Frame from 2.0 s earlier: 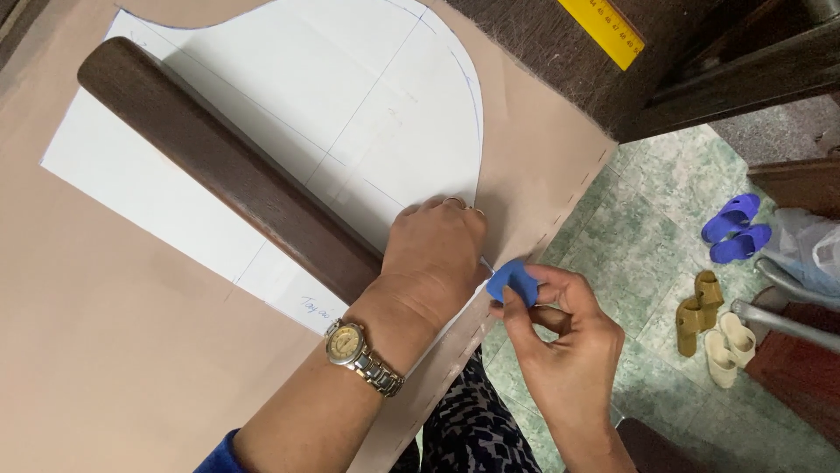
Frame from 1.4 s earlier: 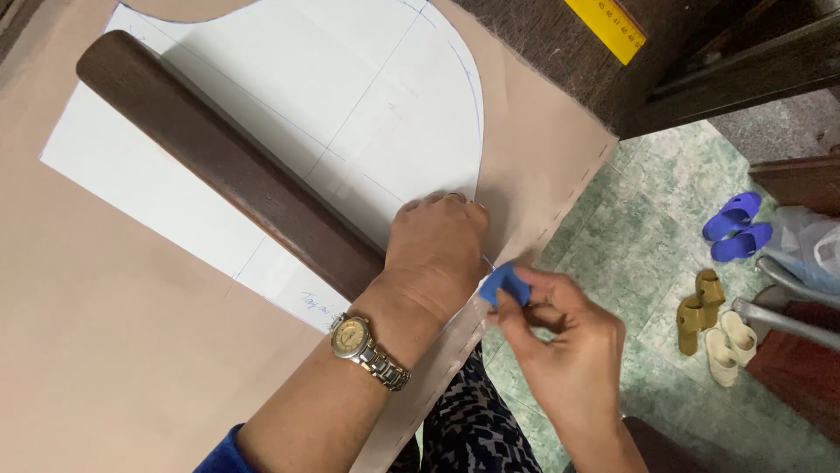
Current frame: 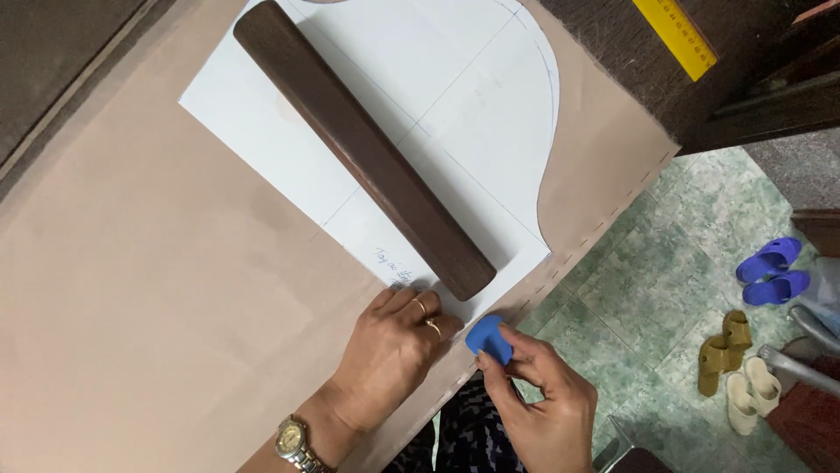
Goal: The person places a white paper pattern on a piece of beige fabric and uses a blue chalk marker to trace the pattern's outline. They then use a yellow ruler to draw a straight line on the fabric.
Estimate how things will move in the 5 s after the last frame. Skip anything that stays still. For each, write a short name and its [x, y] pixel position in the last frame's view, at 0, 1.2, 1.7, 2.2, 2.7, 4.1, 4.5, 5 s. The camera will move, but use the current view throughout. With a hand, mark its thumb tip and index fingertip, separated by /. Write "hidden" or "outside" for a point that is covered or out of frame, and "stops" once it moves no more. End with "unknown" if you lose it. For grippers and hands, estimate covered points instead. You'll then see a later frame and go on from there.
blue tailor's chalk: [488, 338] [474, 343] [460, 359] [565, 301] [602, 197] [371, 44] stops
dark wooden weight bar: [365, 151] [365, 151] [365, 151] [365, 151] [365, 151] [385, 170] [385, 170] [364, 195]
left hand: [456, 326]/[452, 326] [445, 334]/[455, 326] [444, 334]/[455, 325] [460, 340]/[453, 341] [392, 344]/[397, 341] [420, 160]/[351, 91] [414, 170]/[357, 85] [391, 192]/[324, 112]
right hand: [484, 358]/[499, 331] [468, 359]/[487, 338] [452, 378]/[468, 356] [570, 326]/[582, 290] [619, 213]/[617, 204] [383, 50]/[394, 48] stops

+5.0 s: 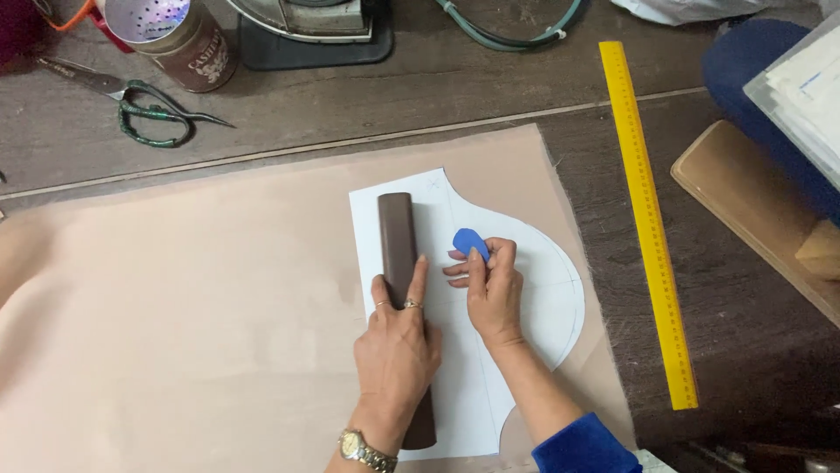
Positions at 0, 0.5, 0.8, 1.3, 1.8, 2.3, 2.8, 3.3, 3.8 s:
blue tailor's chalk: [470, 243] [485, 244] [678, 272] [705, 294] [665, 370] [566, 453] outside outside outside
yellow ruler: [647, 221] [647, 221] [647, 221] [643, 228] [598, 240] [517, 286] [453, 328] [450, 325] [448, 321]
left hand: [423, 329]/[419, 260] [454, 312]/[425, 252] [615, 336]/[609, 307] [655, 323]/[635, 306] [636, 369]/[621, 370] [531, 446]/[529, 453] [424, 205]/[425, 176] stops
right hand: [475, 252]/[479, 253] [494, 253]/[496, 254] [679, 284]/[685, 284] [709, 297]/[712, 296] [672, 384]/[678, 384] [571, 467]/[573, 468] outside outside outside

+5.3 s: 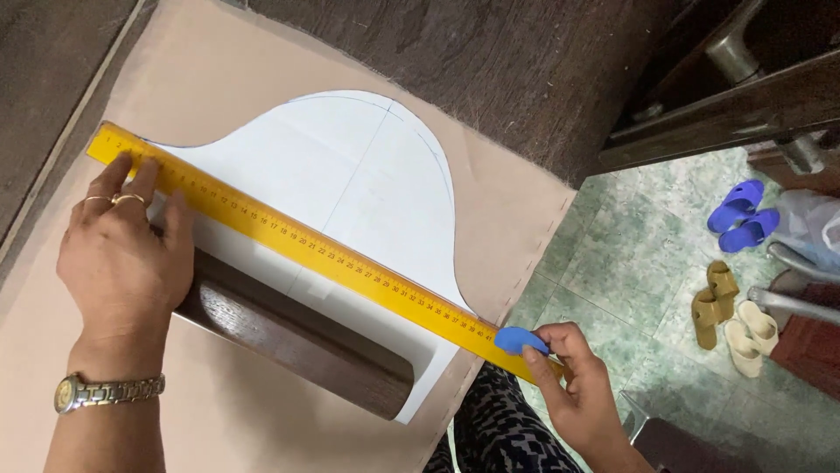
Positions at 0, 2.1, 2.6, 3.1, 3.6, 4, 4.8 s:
blue tailor's chalk: [521, 343] [457, 237] [104, 77] [82, 104] [78, 105] [202, 157] [480, 285]
yellow ruler: [320, 256] [316, 257] [292, 247] [273, 244] [273, 243] [282, 251] [303, 249]
left hand: [172, 200]/[152, 165] [232, 207]/[168, 178] [236, 213]/[196, 205] [234, 212]/[193, 199] [199, 205]/[185, 182] [220, 212]/[162, 170] [379, 307]/[387, 286]
right hand: [530, 351]/[527, 346] [462, 246]/[467, 242] [114, 82]/[130, 78] [89, 105]/[97, 106] [87, 103]/[95, 101] [214, 154]/[219, 154] [489, 298]/[487, 289]

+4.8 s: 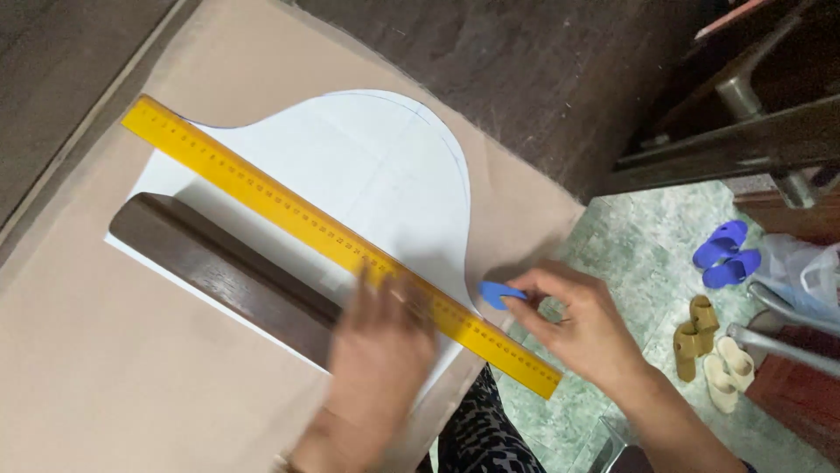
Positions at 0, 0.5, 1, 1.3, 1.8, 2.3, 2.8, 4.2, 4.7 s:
blue tailor's chalk: [500, 296] [509, 311] [525, 361] [525, 362] [526, 358] [516, 324] [498, 319] hidden hidden
dark wooden weight bar: [256, 289] [256, 289] [256, 289] [256, 289] [256, 289] [256, 289] [256, 289] [301, 323] [257, 297]
yellow ruler: [336, 246] [344, 251] [346, 252] [351, 252] [354, 250] [349, 249] [346, 249] hidden hidden
left hand: [404, 308]/[412, 289] [484, 383]/[488, 342] [453, 367]/[461, 331] [452, 360]/[463, 329] [456, 362]/[467, 325] [464, 371]/[461, 326] [483, 373]/[485, 327] [303, 335]/[344, 309] [232, 297]/[300, 275]
right hand: [508, 309]/[506, 300] [519, 317]/[520, 316] [536, 363]/[533, 363] [533, 364]/[529, 367] [535, 362]/[533, 365] [520, 329]/[529, 328] [502, 321]/[510, 327] unknown

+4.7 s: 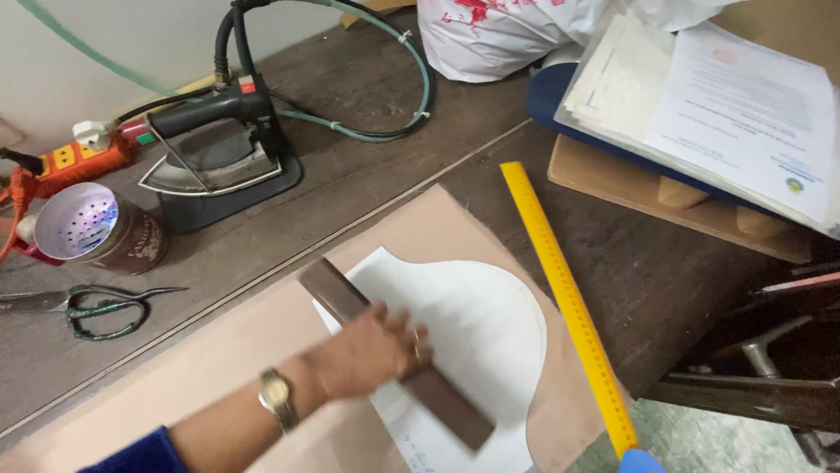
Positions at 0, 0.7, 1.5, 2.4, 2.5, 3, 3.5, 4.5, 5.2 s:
blue tailor's chalk: hidden [647, 360] [630, 298] [520, 348] [520, 350] [518, 350] [518, 350] [605, 281] [617, 273]
white paper sleeve pattern: [448, 357] [448, 357] [448, 357] [448, 358] [447, 359] [446, 365] [450, 372] [282, 392] [174, 411]
dark wooden weight bar: [396, 355] [267, 215] [268, 225] stops
yellow ruler: hidden [560, 261] [547, 226] [556, 242] stops
left hand: [381, 350]/[422, 352] [288, 230]/[276, 202] [345, 445]/[342, 431] outside/[371, 457] outside/[374, 459] outside/[379, 460] [389, 472]/[394, 454] outside unknown

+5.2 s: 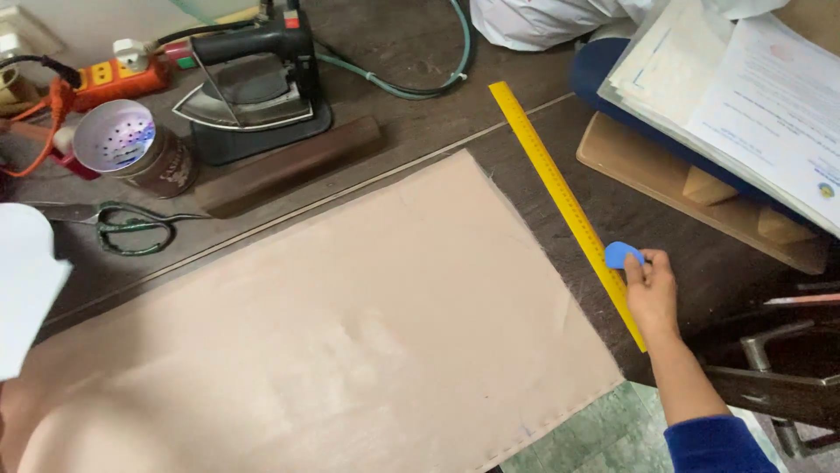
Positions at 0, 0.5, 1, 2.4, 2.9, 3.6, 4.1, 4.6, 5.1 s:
blue tailor's chalk: [623, 256] [651, 268] [663, 291] [532, 466] [591, 362] [582, 260] [571, 255] stops
white paper sleeve pattern: [207, 321] [122, 315] stops
yellow ruler: [570, 214] [570, 214] [578, 202] [413, 348] [382, 359] [416, 353] [401, 350] stops
right hand: [633, 256]/[638, 256] [662, 270]/[665, 275] [673, 297]/[672, 300] [543, 467]/[536, 464] [601, 366]/[597, 368] [590, 262]/[598, 264] [579, 255]/[582, 258] [575, 256]/[575, 258] [573, 257]/[574, 259]

